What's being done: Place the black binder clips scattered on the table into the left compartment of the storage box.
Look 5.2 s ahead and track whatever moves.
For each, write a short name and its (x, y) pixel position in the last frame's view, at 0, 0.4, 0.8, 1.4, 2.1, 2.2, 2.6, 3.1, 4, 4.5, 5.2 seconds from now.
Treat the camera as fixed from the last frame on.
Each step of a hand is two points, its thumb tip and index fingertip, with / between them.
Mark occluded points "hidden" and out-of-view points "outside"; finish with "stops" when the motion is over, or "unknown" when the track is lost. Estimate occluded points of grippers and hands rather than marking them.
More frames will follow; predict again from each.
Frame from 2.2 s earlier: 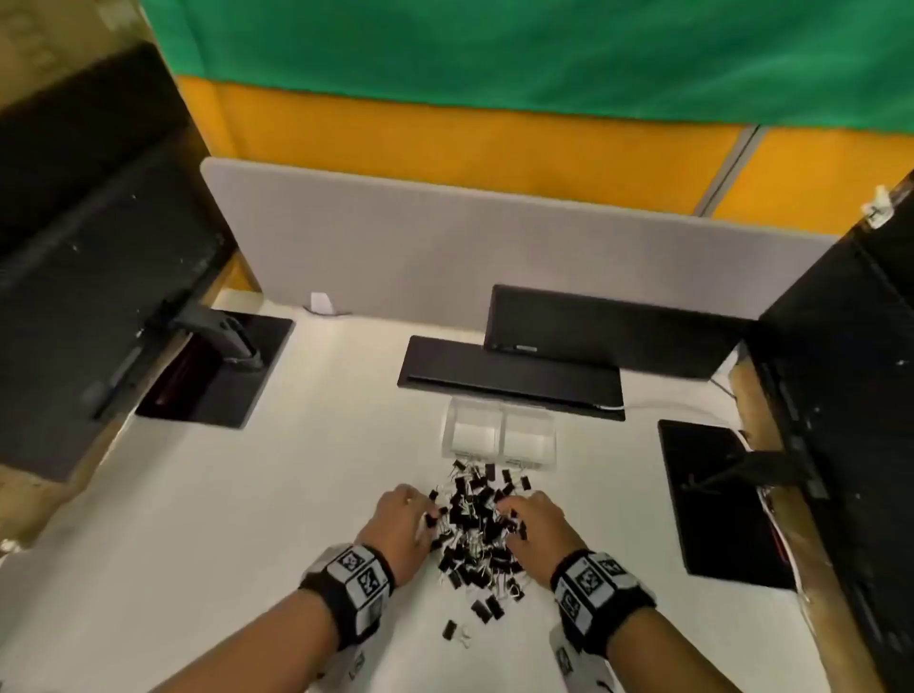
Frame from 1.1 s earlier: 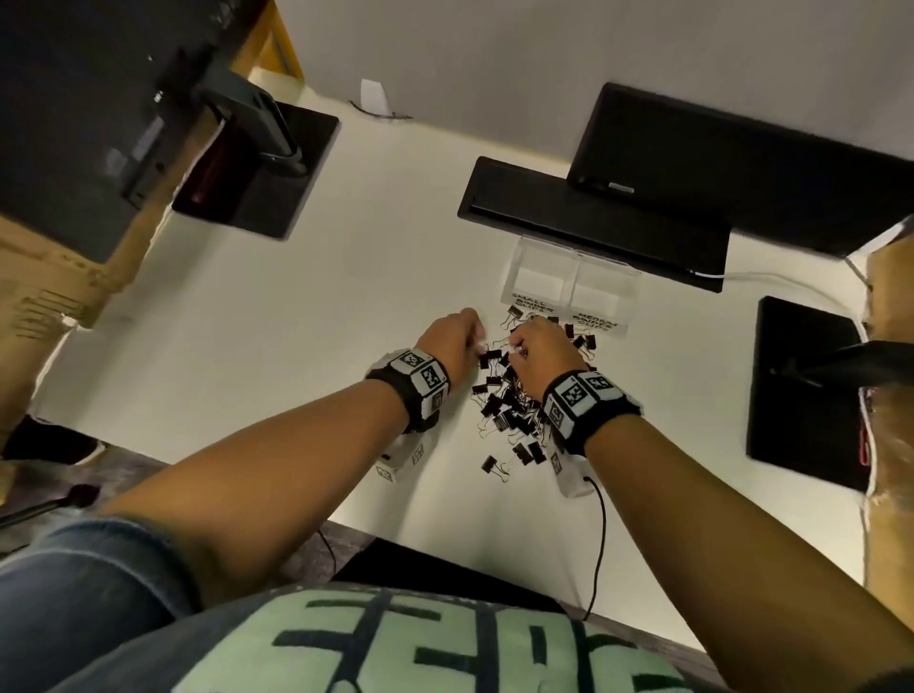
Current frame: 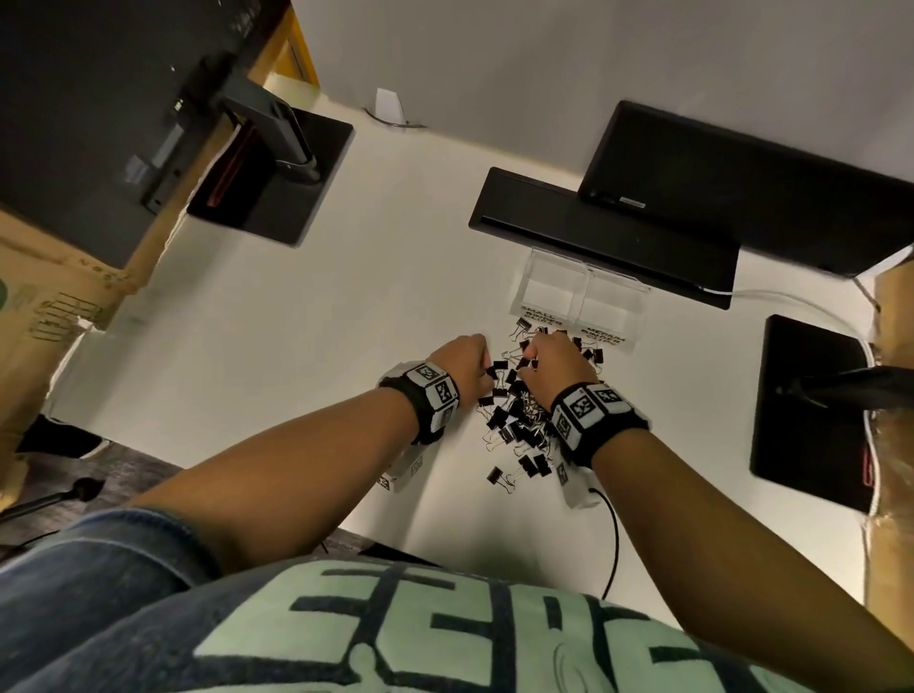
black binder clip: hidden (487, 369) (540, 296) stops
black binder clip: hidden hidden hidden hidden (536, 368) (546, 350) (558, 288) (554, 299) stops
black binder clip: hidden hidden hidden hidden hidden hidden hidden hidden hidden (494, 397) (562, 278)
left hand: (487, 376)/(483, 366) (485, 369)/(479, 368) (531, 289)/(531, 291) (525, 280)/(533, 283) (495, 373)/(496, 366) (493, 372)/(496, 367) (492, 371)/(493, 362) (476, 347)/(487, 349) (467, 354)/(471, 369) (472, 410)/(474, 401) (483, 401)/(503, 393)
right hand: (526, 367)/(528, 354) (527, 373)/(529, 364) (535, 365)/(532, 362) (511, 366)/(515, 356) (521, 368)/(529, 378) (528, 347)/(533, 359) (568, 290)/(560, 268) (529, 377)/(516, 363) (507, 368)/(503, 371) (499, 397)/(492, 391) (560, 281)/(563, 272)

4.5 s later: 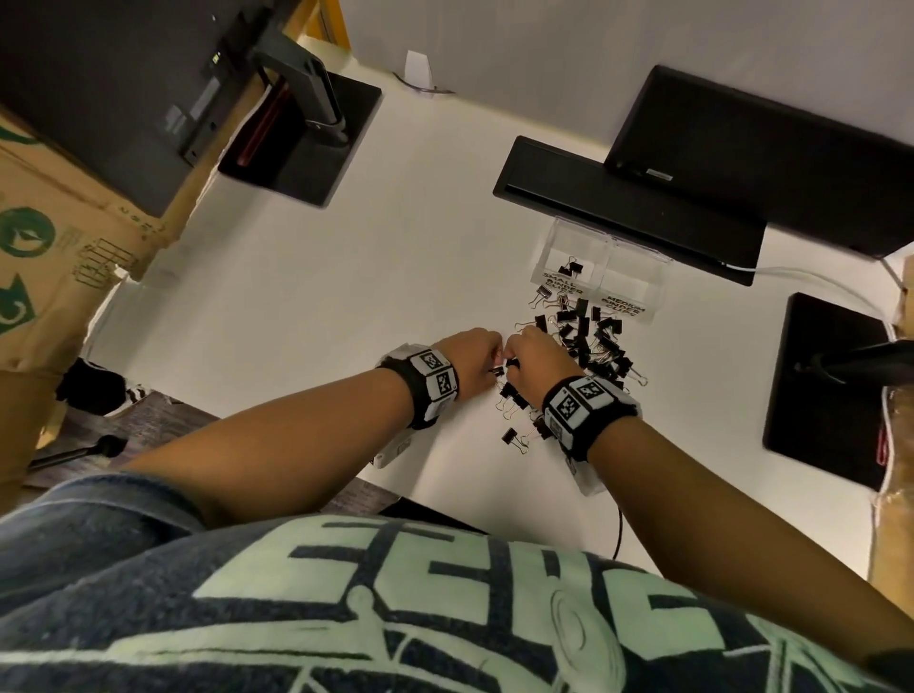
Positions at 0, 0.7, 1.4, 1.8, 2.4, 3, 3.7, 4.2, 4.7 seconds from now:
black binder clip: (511, 361) (586, 244) (590, 262) (590, 262) (590, 262) (590, 262) hidden hidden hidden
left hand: (490, 372)/(493, 363) (501, 364)/(521, 357) (534, 299)/(521, 293) (569, 260)/(576, 258) (537, 337)/(542, 335) (516, 358)/(517, 354) (530, 357)/(549, 349) (514, 361)/(520, 353) (516, 360)/(525, 354)
right hand: (517, 361)/(510, 355) (584, 247)/(587, 238) (554, 359)/(546, 353) (596, 346)/(583, 338) (552, 356)/(545, 341) (597, 331)/(582, 319) (558, 331)/(567, 333) (583, 269)/(589, 279) (592, 273)/(585, 255)

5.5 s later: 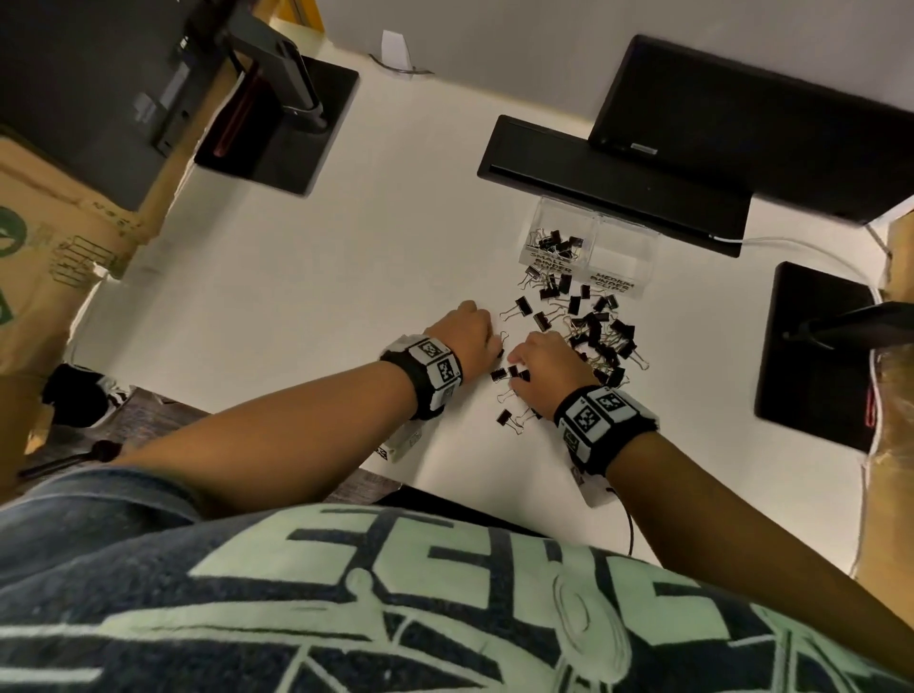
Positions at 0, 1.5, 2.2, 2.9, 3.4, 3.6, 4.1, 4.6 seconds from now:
black binder clip: hidden hidden hidden (498, 295) (519, 270) (528, 260) (554, 231) hidden
left hand: (497, 334)/(482, 337) (561, 223)/(576, 226) (515, 286)/(538, 269) (490, 297)/(495, 292) (490, 297)/(494, 287) (495, 299)/(492, 295) (553, 231)/(555, 222) (522, 268)/(533, 262)
right hand: (513, 374)/(510, 358) (550, 339)/(543, 325) (566, 325)/(556, 313) (548, 289)/(547, 278) (547, 305)/(551, 292) (544, 305)/(550, 298) (579, 298)/(566, 291) (591, 226)/(582, 212)

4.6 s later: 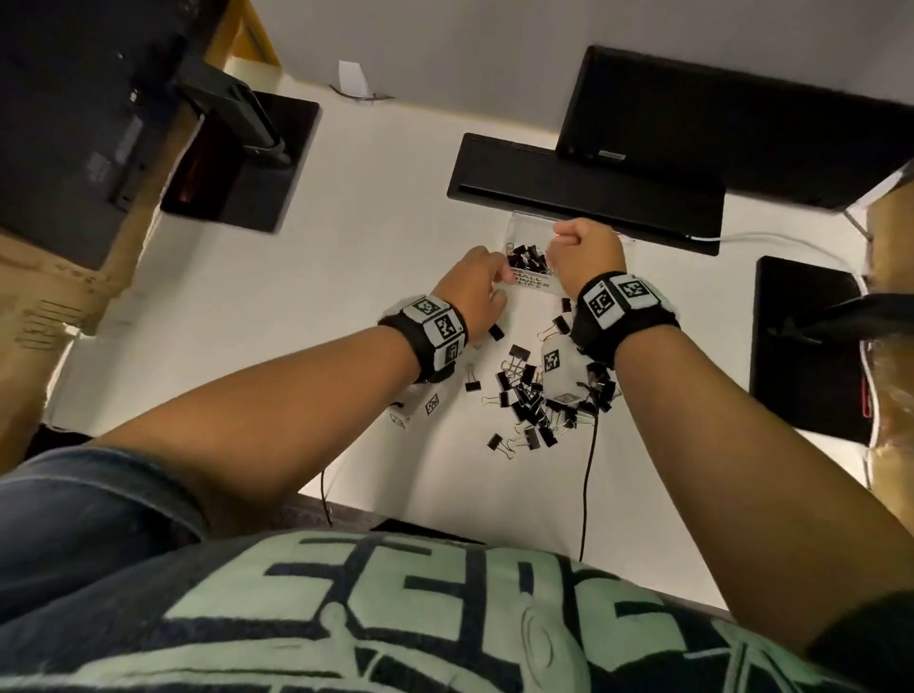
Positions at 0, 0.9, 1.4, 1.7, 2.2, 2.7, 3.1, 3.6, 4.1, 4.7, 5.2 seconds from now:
black binder clip: (496, 442) (496, 442) (496, 442) (541, 412) (577, 293) hidden hidden hidden hidden hidden hidden
black binder clip: (504, 400) (504, 400) (504, 400) (504, 401) (482, 365) (508, 253) (538, 250) hidden hidden hidden hidden
left hand: (497, 289)/(508, 282) (472, 377)/(471, 370) (477, 368)/(481, 377) (500, 410)/(502, 388) (500, 374)/(488, 370) (530, 257)/(518, 254) (550, 252)/(543, 238) (554, 333)/(549, 333) (504, 370)/(495, 374) (548, 390)/(547, 370) (542, 377)/(533, 369)
right hand: (563, 242)/(554, 227) (534, 399)/(521, 390) (494, 446)/(495, 435) (548, 418)/(545, 408) (576, 303)/(574, 281) (585, 272)/(571, 258) (574, 404)/(564, 400) (572, 377)/(560, 360) (553, 359)/(550, 362) (617, 349)/(605, 351) (572, 366)/(580, 355)

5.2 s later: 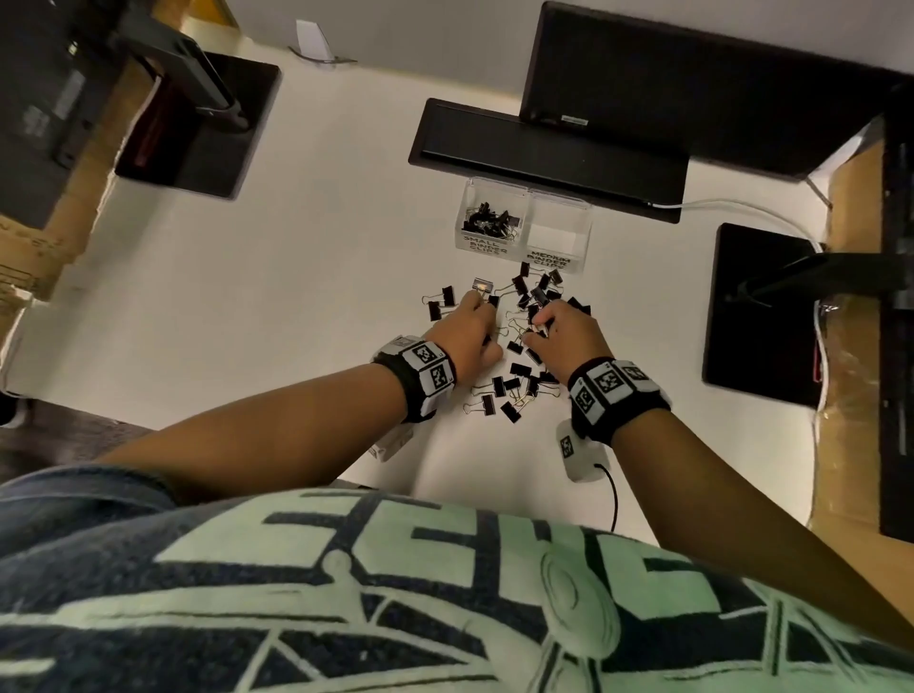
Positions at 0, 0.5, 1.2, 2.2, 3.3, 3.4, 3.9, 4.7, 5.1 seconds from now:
left hand: (496, 341)/(488, 334) (511, 329)/(506, 330) (488, 331)/(491, 329) (504, 230)/(514, 212) (508, 347)/(506, 343) (502, 342)/(502, 337) (505, 297)/(504, 295) (523, 301)/(511, 299) (479, 289)/(477, 294)
right hand: (526, 330)/(536, 320) (532, 320)/(544, 321) (505, 205)/(507, 199) (543, 348)/(547, 338) (561, 312)/(554, 305) (549, 308)/(548, 294) (574, 295)/(566, 292) (559, 318)/(558, 309) (598, 294)/(577, 282)

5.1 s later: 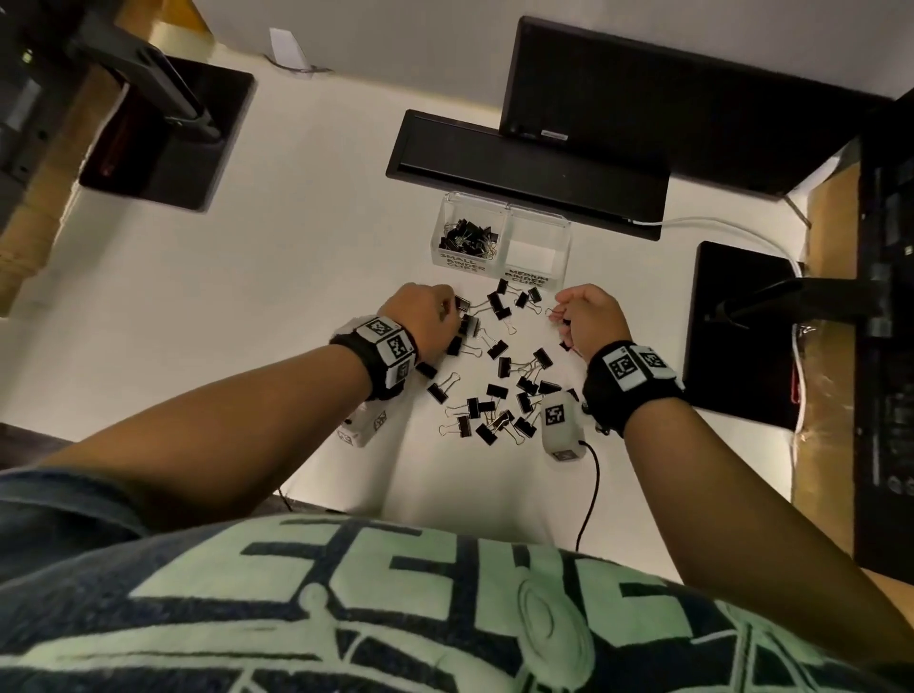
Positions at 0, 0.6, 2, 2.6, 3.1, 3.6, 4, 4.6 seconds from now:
black binder clip: hidden hidden (534, 296) (542, 310) (545, 328) (497, 229) hidden hidden
black binder clip: hidden hidden (505, 291) (505, 291) (481, 288) (456, 285) hidden hidden
left hand: (455, 309)/(453, 313) (481, 323)/(491, 303) (445, 308)/(450, 296) (476, 314)/(485, 300) (484, 327)/(503, 302) (466, 278)/(465, 279) (458, 218)/(465, 217) (502, 371)/(513, 359)
right hand: (576, 314)/(555, 302) (522, 314)/(527, 299) (503, 231)/(497, 216) (547, 324)/(542, 305) (547, 334)/(540, 320) (503, 229)/(492, 223) (532, 240)/(515, 238) (541, 382)/(530, 369)

